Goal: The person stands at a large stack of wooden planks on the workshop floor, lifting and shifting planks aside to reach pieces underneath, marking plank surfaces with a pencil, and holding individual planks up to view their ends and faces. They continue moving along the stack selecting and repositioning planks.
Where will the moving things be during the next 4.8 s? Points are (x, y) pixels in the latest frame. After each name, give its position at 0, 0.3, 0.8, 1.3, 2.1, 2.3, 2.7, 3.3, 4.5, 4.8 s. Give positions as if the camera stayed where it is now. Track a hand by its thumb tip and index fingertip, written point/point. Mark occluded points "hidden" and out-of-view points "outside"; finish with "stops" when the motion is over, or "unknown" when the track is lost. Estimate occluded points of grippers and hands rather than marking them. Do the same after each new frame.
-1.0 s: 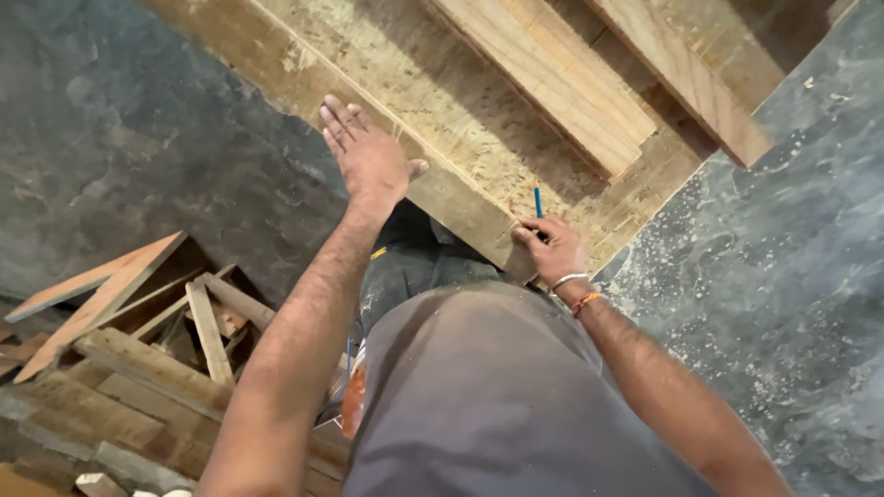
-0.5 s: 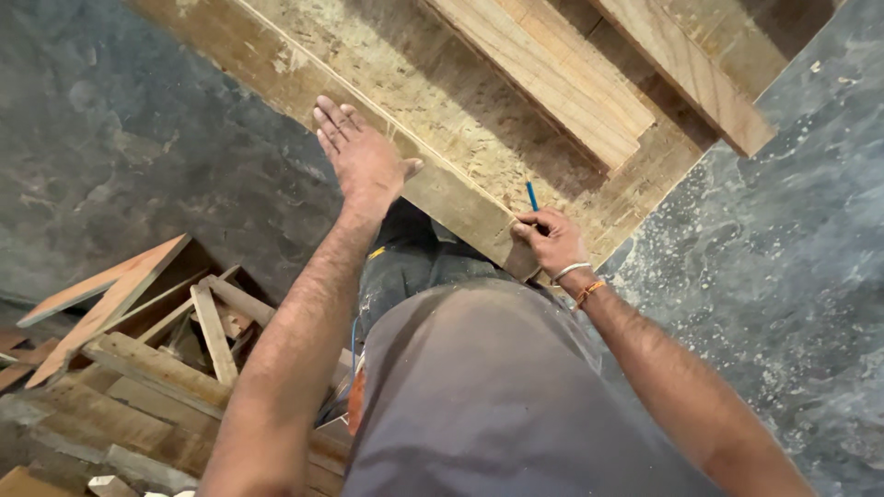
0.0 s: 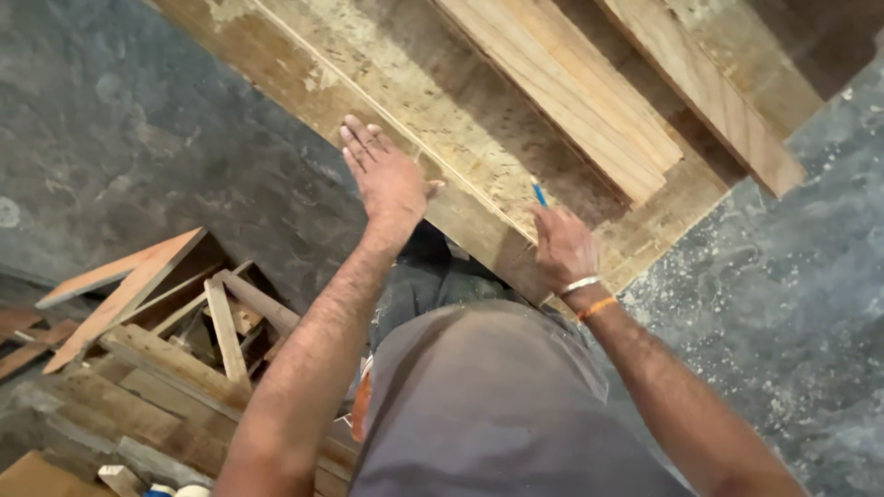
blue pencil: (540, 196) (414, 134) (474, 179) (522, 216) (516, 167) (507, 179) (540, 181) (689, 135) (754, 42) (708, 65)
worn brown template board: (329, 110) (333, 120) (329, 107) (322, 96) outside stops
pale saw-marked wooden plank: hidden hidden hidden hidden (315, 75) (301, 66) (252, 19) outside outside outside
left hand: (442, 185)/(367, 123) (446, 185)/(370, 125) (445, 187)/(370, 125) (437, 179)/(360, 127) (392, 106)/(382, 104) (391, 123)/(387, 126) (330, 61)/(366, 54) outside outside outside
right hand: (526, 216)/(521, 204) (423, 143)/(404, 119) (573, 267)/(556, 252) (492, 274)/(517, 217) (494, 216)/(509, 170) (480, 229)/(498, 191) (500, 236)/(525, 197) (621, 191)/(665, 147) (686, 101)/(729, 53) (641, 109)/(676, 73)

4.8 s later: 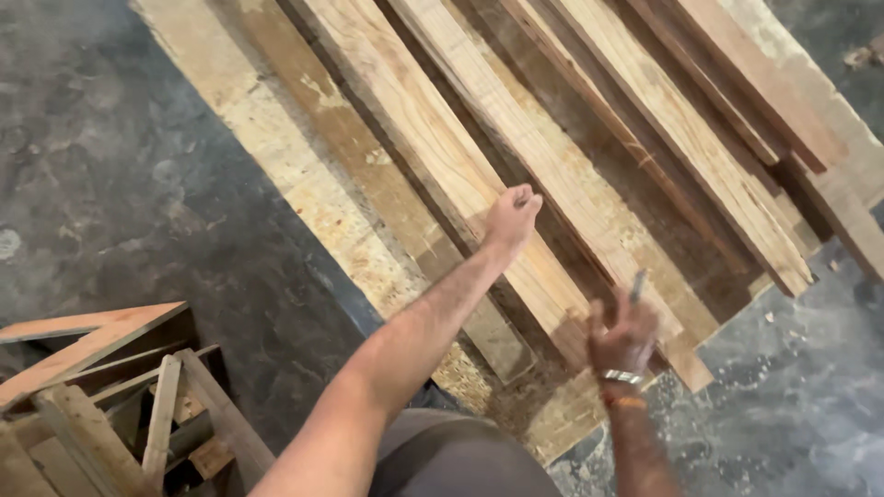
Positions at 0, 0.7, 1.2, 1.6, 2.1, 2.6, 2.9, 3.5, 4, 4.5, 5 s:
blue pencil: (637, 287) (556, 329) outside hidden hidden (485, 339) (498, 313) (507, 349) (487, 348) (455, 359) (412, 374)
pale wavy-grained wooden plank: (442, 159) (401, 143) (220, 70) (208, 94) (232, 82) (330, 124) (383, 166) (366, 178) (349, 196) (361, 204) (360, 200)
left hand: (538, 192)/(531, 187) (405, 153)/(434, 157) (22, 17)/outside (10, 87)/(14, 3) (74, 24)/outside (290, 120)/(310, 116) (406, 221)/(406, 216) (389, 225)/(412, 224) (373, 232)/(386, 236) (395, 241)/(381, 238) (367, 214)/(376, 218)
right hand: (589, 306)/(615, 287) (507, 380)/(542, 344) outside outside unknown

